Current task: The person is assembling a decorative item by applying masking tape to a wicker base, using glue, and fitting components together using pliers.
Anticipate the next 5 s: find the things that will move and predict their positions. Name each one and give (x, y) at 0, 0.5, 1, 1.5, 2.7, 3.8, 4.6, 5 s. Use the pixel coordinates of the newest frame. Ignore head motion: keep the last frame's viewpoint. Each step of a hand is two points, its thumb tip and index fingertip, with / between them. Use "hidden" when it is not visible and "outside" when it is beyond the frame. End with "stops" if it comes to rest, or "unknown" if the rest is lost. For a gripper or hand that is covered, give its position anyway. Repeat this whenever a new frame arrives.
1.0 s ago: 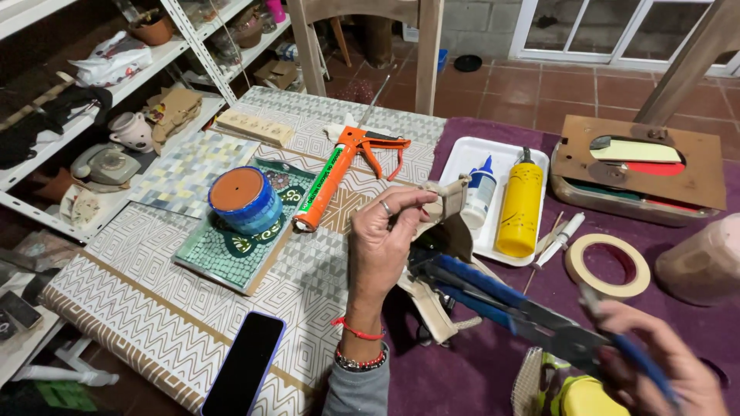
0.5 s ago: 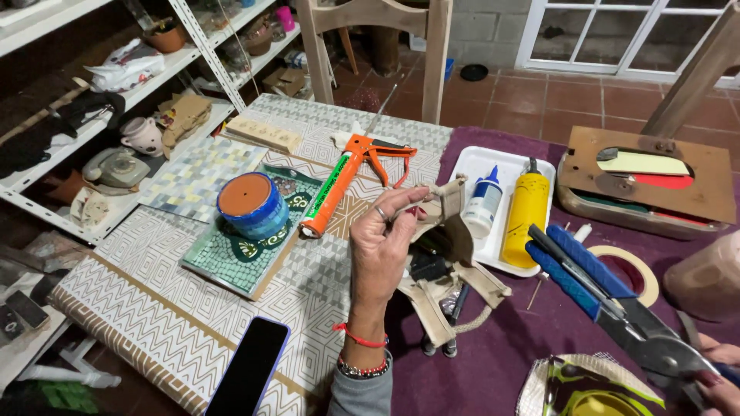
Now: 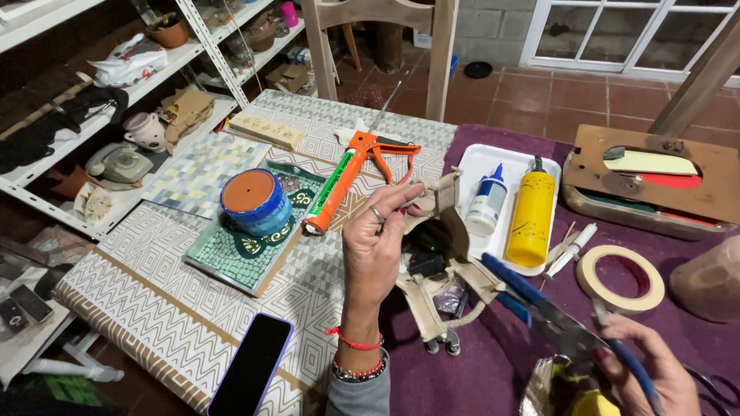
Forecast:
beige canvas tool bag: (439, 257) (392, 241) (406, 242) (454, 274) (433, 241) (482, 281) (475, 286) (466, 281)
bunch of blue-handled pliers: (561, 327) (510, 311) (517, 311) (538, 325) stops
bunch of green and black hand tools: hidden hidden hidden hidden hidden hidden (615, 305) (569, 309)
left hand: (406, 215)/(422, 190) (352, 208)/(353, 178) (367, 201)/(372, 178) (434, 244)/(463, 223) (480, 274)/(517, 252) (491, 276)/(527, 253) (436, 253)/(460, 226) (424, 247)/(445, 226)
right hand: (608, 363)/(609, 341) (552, 318)/(547, 311) (544, 322)/(523, 301) (600, 288)/(584, 276) (447, 292)/(446, 292) (492, 295)/(490, 289) (649, 335)/(615, 299) (580, 318)/(558, 300)

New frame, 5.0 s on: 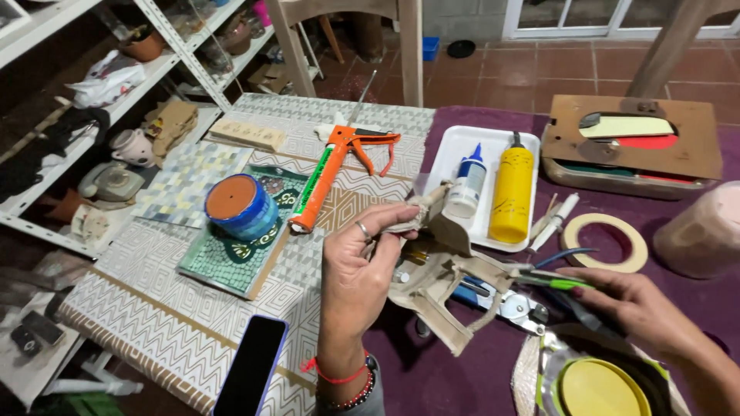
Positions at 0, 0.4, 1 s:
bunch of green and black hand tools: (561, 283) (536, 275) (515, 271)
left hand: (396, 238)/(413, 215) (386, 236)/(404, 212) (405, 262)/(437, 235)
right hand: (572, 292)/(551, 276) (561, 289)/(550, 267) (558, 310)/(530, 264)

